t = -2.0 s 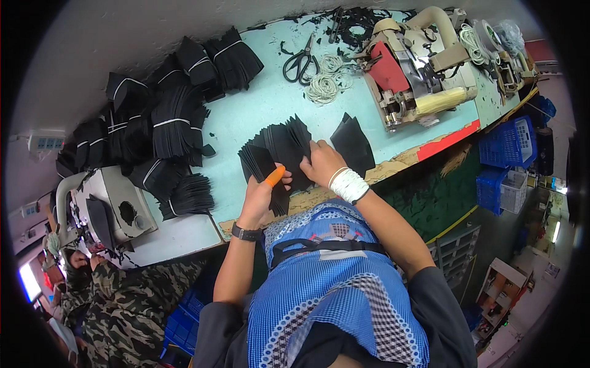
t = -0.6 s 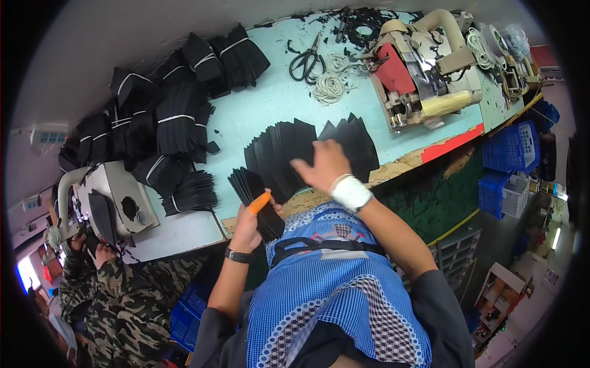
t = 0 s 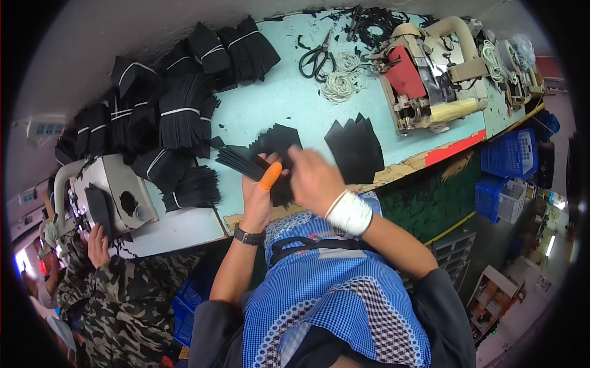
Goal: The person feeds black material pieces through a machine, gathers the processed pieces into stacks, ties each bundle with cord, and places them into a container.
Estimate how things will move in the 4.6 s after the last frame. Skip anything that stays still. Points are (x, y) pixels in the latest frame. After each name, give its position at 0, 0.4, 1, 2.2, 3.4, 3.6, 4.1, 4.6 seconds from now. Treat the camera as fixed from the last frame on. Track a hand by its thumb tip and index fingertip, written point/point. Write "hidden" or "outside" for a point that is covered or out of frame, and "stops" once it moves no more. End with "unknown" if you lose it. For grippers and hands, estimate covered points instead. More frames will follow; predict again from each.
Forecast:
stack of black material pieces: (254, 168) (282, 185) (290, 192) (236, 189) (280, 183) (280, 185) (233, 197) (228, 192)
pile of black material pieces: (279, 147) (279, 147) (279, 147) (276, 159) hidden hidden (279, 168) (256, 162)
left hand: (271, 163)/(269, 155) (286, 176)/(296, 176) (287, 180)/(294, 170) (239, 178)/(248, 173) (271, 172)/(283, 170) (270, 175)/(283, 172) (223, 189)/(250, 181) (242, 189)/(243, 185)
right hand: (296, 173)/(295, 151) (288, 191)/(296, 176) (303, 193)/(311, 202) (275, 174)/(302, 138) (286, 184)/(296, 190) (290, 173)/(295, 192) (342, 156)/(339, 149) (265, 181)/(270, 157)

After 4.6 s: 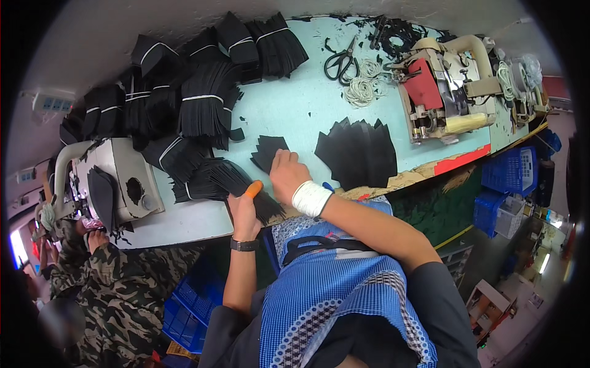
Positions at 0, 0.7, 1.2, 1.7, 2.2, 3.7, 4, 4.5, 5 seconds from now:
stack of black material pieces: (240, 187) (283, 184) (266, 181) (305, 151) (324, 176) (452, 146) (457, 144) (457, 140) (452, 138)
fanned pile of black material pieces: (358, 154) (358, 154) (355, 152) (335, 141) (332, 135) stops
left hand: (255, 185)/(255, 181) (281, 176)/(286, 171) (271, 177)/(281, 168) (317, 157)/(318, 149) (322, 186)/(325, 165) (435, 120)/(432, 131) (434, 124)/(428, 127) (431, 115)/(430, 120) (425, 116)/(422, 122)
right hand: (278, 179)/(285, 155) (295, 184)/(300, 188) (355, 164)/(367, 147) (325, 146)/(344, 138) (344, 189)/(321, 184) (470, 143)/(456, 139) (483, 143)/(471, 139) (480, 140)/(469, 137) (479, 141)/(469, 137)

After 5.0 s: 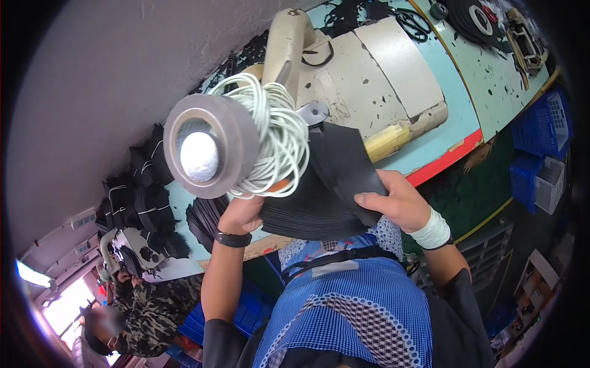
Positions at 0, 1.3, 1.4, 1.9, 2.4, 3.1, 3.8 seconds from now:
stack of black material pieces: (315, 201) (316, 214) (310, 218) (310, 232) (313, 251) (303, 252) (315, 204)
thin stack of curved black pieces: hidden (361, 169) (353, 141) (395, 35) (339, 227) (396, 86) (396, 86)
left hand: (277, 179)/(289, 179) (286, 189)/(292, 187) (282, 194)/(289, 192) (283, 212)/(289, 210) (287, 234)/(289, 234) (285, 232)/(290, 231) (288, 178)/(296, 181)
right hand: (362, 197)/(351, 190) (373, 187)/(363, 171) (364, 167)/(354, 156) (382, 58)/(388, 64) (391, 186)/(378, 176) (335, 240)/(332, 211) (354, 198)/(347, 182)

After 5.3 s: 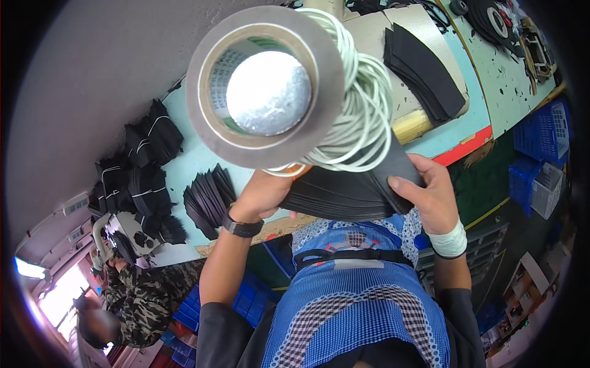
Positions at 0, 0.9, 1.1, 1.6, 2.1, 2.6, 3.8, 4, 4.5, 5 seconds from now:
stack of black material pieces: (346, 191) (344, 192) (353, 189) (365, 180) (385, 174) (392, 157) (351, 213) (356, 206) (298, 199) (288, 221)
thin stack of curved black pieces: (424, 72) (424, 72) (424, 72) (424, 72) (424, 72) (424, 72) (408, 70) (411, 144) hidden hidden
left hand: (303, 163)/(310, 161) (292, 161)/(302, 160) (300, 163)/(306, 164) (287, 165)/(296, 155) (297, 167)/(302, 150) (286, 160)/(300, 161) (329, 220)/(387, 205) (347, 216)/(386, 189) (300, 221)/(287, 185) (287, 216)/(286, 209)
right hand: (392, 181)/(387, 160) (389, 182)/(386, 160) (394, 182)/(392, 158) (393, 176)/(396, 153) (409, 176)/(412, 151) (402, 172)/(408, 146) (429, 114)/(426, 86) (401, 212)/(412, 180) (370, 209)/(375, 194) (368, 193)/(367, 184)

